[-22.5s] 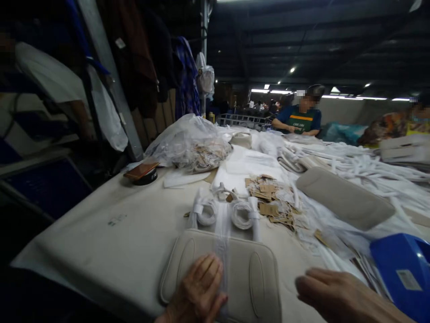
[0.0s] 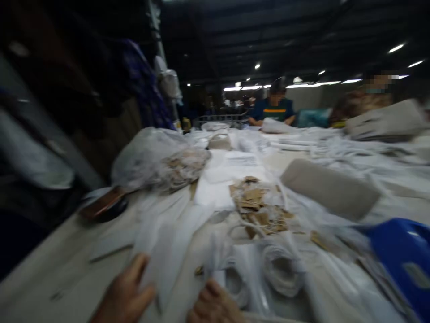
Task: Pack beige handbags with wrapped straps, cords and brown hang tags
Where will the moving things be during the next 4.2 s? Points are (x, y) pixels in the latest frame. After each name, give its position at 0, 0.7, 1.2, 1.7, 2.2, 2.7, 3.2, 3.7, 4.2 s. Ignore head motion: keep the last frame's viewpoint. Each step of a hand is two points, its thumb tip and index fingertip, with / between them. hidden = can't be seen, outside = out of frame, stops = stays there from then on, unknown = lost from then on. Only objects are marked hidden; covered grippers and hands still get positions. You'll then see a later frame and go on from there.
beige handbag with wrapped straps: (262, 310) (239, 296) (239, 285) (238, 275) (238, 271) (239, 273) (237, 275) (238, 276) (240, 277)
white foam wrapping strip: hidden (162, 291) (158, 268) stops
right hand: (197, 319)/(206, 309) outside/(196, 321) unknown

